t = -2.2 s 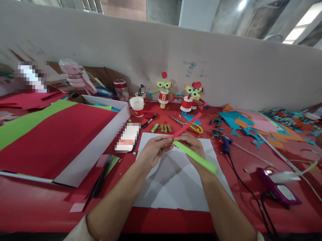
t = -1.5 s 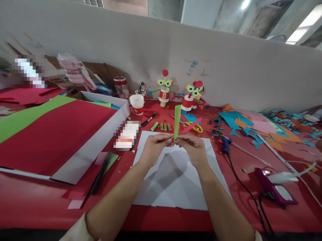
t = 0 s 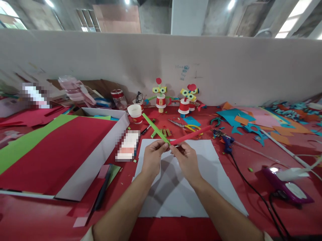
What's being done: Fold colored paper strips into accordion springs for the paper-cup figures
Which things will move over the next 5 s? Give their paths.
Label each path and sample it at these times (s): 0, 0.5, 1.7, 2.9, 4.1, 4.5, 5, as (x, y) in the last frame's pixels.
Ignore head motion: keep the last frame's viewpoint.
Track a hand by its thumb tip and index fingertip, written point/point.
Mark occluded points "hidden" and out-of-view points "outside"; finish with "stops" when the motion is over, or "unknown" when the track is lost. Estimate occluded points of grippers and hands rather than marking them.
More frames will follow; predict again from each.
left hand: (170, 144)/(168, 143) (169, 146)/(166, 139) (171, 144)/(168, 144) (173, 144)/(172, 143) (173, 147)/(172, 148) (174, 148)/(172, 146) (174, 149)/(175, 146)

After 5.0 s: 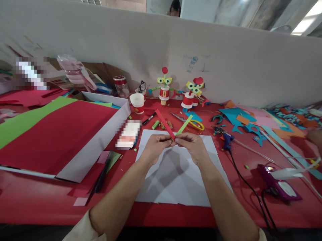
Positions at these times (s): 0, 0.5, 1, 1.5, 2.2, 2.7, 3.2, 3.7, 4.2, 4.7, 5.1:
left hand: (176, 141)/(177, 138) (174, 134)/(172, 137) (174, 137)/(169, 139) (175, 137)/(170, 139) (173, 136)/(170, 139) (174, 139)/(170, 140) (177, 137)/(172, 140) (175, 136)/(173, 137) (176, 136)/(175, 136) (178, 139)/(177, 133) (175, 135)/(174, 133)
right hand: (175, 140)/(176, 138) (176, 137)/(176, 135) (171, 139)/(171, 137) (175, 139)/(174, 142) (172, 141)/(172, 144) (172, 140)/(172, 144) (175, 139)/(175, 144) (174, 137)/(173, 141) (175, 136)/(176, 134) stops

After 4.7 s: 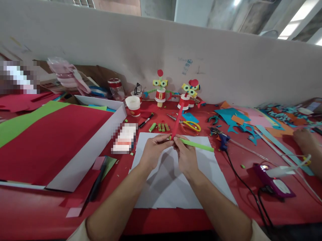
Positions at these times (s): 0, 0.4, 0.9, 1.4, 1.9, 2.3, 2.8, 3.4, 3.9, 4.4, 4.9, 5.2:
left hand: (175, 142)/(174, 136) (172, 138)/(171, 136) (169, 139)/(168, 137) (172, 141)/(170, 138) (171, 142)/(171, 139) (173, 142)/(172, 140) (169, 139)/(166, 141) (171, 140)/(167, 142) (173, 141)/(172, 139) (172, 141)/(167, 145) stops
right hand: (175, 138)/(175, 137) (173, 139)/(172, 138) (173, 142)/(172, 138) (173, 139)/(173, 138) (172, 141)/(172, 140) (171, 141)/(172, 142) (168, 142)/(167, 142) (170, 141)/(169, 144) (171, 140)/(171, 143) (167, 145)/(169, 140) (169, 145)/(167, 146) (167, 144)/(166, 141)

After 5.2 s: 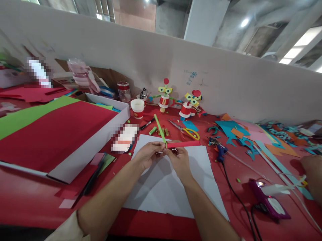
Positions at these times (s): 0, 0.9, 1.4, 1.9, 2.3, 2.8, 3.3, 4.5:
joined red and green paper strips: (167, 145) (170, 145) (171, 144) (170, 143) (167, 139) (165, 138) (162, 138) (171, 143)
left hand: (168, 149)/(163, 148) (171, 148)/(170, 142) (169, 147)/(170, 141) (167, 146)/(168, 141) (165, 142)/(164, 137) (164, 139)/(162, 135) (161, 138)/(159, 135) (170, 145)/(168, 140)
right hand: (164, 148)/(164, 145) (171, 144)/(171, 144) (170, 145)/(172, 143) (171, 143)/(171, 143) (169, 145)/(167, 143) (170, 144)/(167, 143) (166, 148)/(163, 145) (171, 144)/(170, 144)

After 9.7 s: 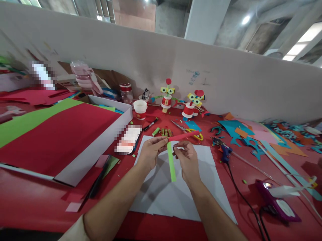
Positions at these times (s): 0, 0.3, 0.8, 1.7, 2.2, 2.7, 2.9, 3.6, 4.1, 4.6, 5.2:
joined red and green paper strips: (169, 141) (171, 143) (174, 143) (174, 142) (172, 143) (168, 143) (168, 143) (171, 144) (176, 145) (167, 142) (170, 145)
left hand: (170, 140)/(167, 138) (171, 141)/(169, 140) (173, 145)/(173, 141) (174, 146)/(172, 142) (173, 146)/(171, 144) (171, 144)/(169, 146) (170, 144)/(168, 146) (172, 145)/(171, 143) (177, 146)/(176, 143) (170, 143)/(165, 144) (171, 144)/(169, 144)
right hand: (175, 147)/(177, 146) (175, 148)/(170, 144) (175, 145)/(175, 145) (175, 145)/(175, 146) (173, 145)/(171, 147) (171, 148)/(169, 148) (171, 148)/(169, 148) (172, 147)/(170, 146) (176, 146)/(175, 145) (173, 149)/(170, 144) (176, 148)/(171, 147)

